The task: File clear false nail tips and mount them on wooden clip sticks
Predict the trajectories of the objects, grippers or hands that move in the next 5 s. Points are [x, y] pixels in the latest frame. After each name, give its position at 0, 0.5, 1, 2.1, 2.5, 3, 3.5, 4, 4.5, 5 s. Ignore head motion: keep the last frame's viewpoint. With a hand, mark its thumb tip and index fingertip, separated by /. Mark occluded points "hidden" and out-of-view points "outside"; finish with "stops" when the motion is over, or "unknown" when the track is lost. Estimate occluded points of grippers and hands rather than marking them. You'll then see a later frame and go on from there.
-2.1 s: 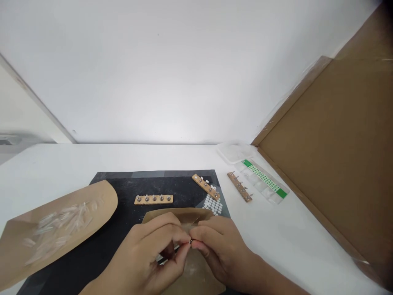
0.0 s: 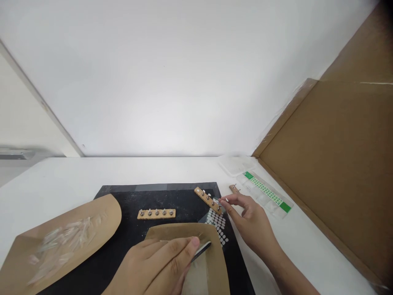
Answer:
small metal nail holder peg: [221, 201] [220, 203] [229, 195] [216, 199] [215, 201] [216, 199] [215, 201] [205, 215] stops
right hand: [223, 200]/[223, 201] [223, 203]/[222, 205] [225, 194]/[226, 193] [216, 197]/[218, 202] [216, 198]/[217, 203] [216, 197]/[218, 198] [215, 200]/[220, 196] [208, 215]/[210, 215] [209, 216]/[210, 219] [209, 217]/[210, 220]

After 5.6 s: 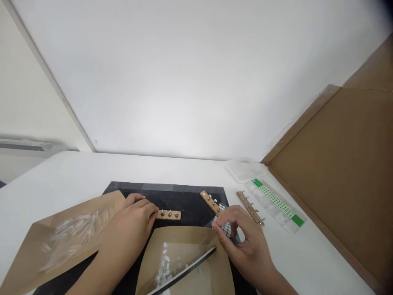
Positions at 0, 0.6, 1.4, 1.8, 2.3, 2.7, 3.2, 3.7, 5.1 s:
small metal nail holder peg: [214, 222] [214, 224] [214, 222] [214, 225] [213, 226] [213, 226] [213, 226] [214, 227] [202, 189]
left hand: [157, 208]/[156, 219] [150, 208]/[146, 217] [151, 208]/[157, 211] [154, 208]/[151, 219] [156, 208]/[159, 214] [144, 213]/[168, 207] [153, 213]/[168, 211] [156, 214]/[168, 212] [165, 218]/[176, 209]
right hand: [218, 223]/[218, 229] [218, 221]/[221, 223] [218, 222]/[220, 224] [219, 223]/[220, 225] [219, 223]/[220, 226] [218, 223]/[220, 226] [219, 222]/[220, 226] [218, 223]/[220, 227] [206, 186]/[206, 188]

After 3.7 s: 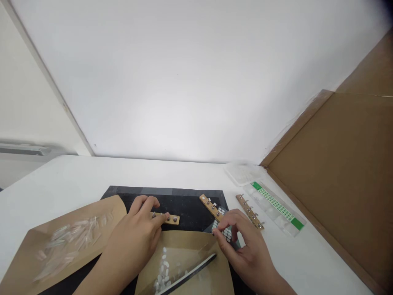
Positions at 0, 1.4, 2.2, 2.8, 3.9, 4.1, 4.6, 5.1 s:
small metal nail holder peg: [214, 232] [203, 192] [202, 193] [203, 195] [202, 199] stops
left hand: [156, 219]/[168, 216] [165, 222]/[177, 213] [168, 219]/[176, 215] [166, 218]/[174, 213] [167, 220]/[175, 219] [167, 220]/[172, 222] [168, 223]/[175, 226] [170, 223]/[176, 226]
right hand: [219, 227]/[220, 232] [206, 190]/[206, 192] [204, 192]/[206, 194] [206, 189]/[206, 194] [205, 197]/[209, 202] [202, 248]/[208, 254] [216, 280]/outside [219, 259]/[218, 273]

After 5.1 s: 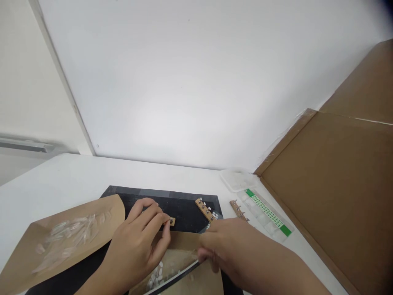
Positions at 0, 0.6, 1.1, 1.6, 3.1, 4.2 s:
small metal nail holder peg: [199, 202] [199, 202] [197, 205] [193, 210] [193, 214] [193, 214]
small metal nail holder peg: [208, 211] [208, 211] [207, 211] [205, 214] [192, 245] [186, 248]
small whitish false nail tip: hidden hidden hidden hidden [195, 243] [187, 240]
left hand: [167, 221]/[172, 224] [153, 225]/[165, 195] [162, 223]/[168, 206] [165, 225]/[172, 217] [179, 244]/[189, 234] [188, 242]/[188, 247]
right hand: [210, 255]/[208, 267] [225, 208]/[218, 197] [211, 221]/[209, 211] [206, 217]/[205, 208] [189, 244]/[193, 247] [189, 250]/[193, 248]

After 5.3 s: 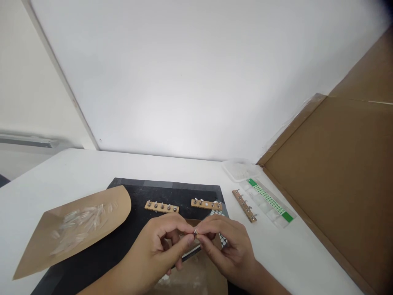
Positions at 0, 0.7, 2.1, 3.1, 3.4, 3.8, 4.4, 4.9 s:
small metal nail holder peg: [195, 234] [197, 236] [197, 239] [198, 240] stops
left hand: [197, 237]/[196, 240] [197, 237]/[197, 243] [199, 238]/[197, 246] [201, 240]/[199, 248] [202, 242]/[198, 250] [202, 245]/[200, 249] [195, 243]/[203, 243] [194, 246]/[206, 246]
right hand: [201, 237]/[197, 235] [202, 234]/[200, 237] [202, 240]/[199, 241] [204, 239]/[200, 241] [203, 242]/[199, 243] [202, 247]/[200, 244] [197, 243]/[200, 242] [198, 245]/[201, 247]

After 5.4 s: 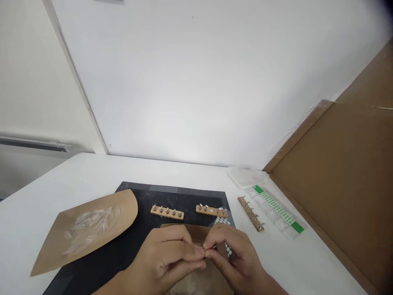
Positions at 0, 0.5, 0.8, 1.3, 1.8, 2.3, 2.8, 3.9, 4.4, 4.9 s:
small metal nail holder peg: [204, 252] [205, 251] [204, 252] [207, 250] [201, 250] [203, 247] [205, 252] [208, 261] [205, 250] [195, 250]
small whitish false nail tip: hidden hidden hidden hidden hidden [198, 243] [198, 246] [199, 253] [199, 241] [193, 242]
left hand: [203, 263]/[203, 263] [203, 254]/[206, 252] [201, 255]/[206, 255] [199, 254]/[210, 252] [194, 250]/[202, 254] [204, 249]/[204, 249] [204, 253]/[202, 254] [203, 257]/[201, 256] [194, 240]/[204, 242] [187, 240]/[192, 250]
right hand: [206, 251]/[207, 254] [207, 251]/[205, 252] [209, 252]/[205, 254] [214, 250]/[209, 255] [206, 252]/[204, 254] [205, 248]/[199, 240] [202, 259]/[200, 256] [206, 263]/[205, 268] [204, 249]/[203, 258] [195, 251]/[201, 256]

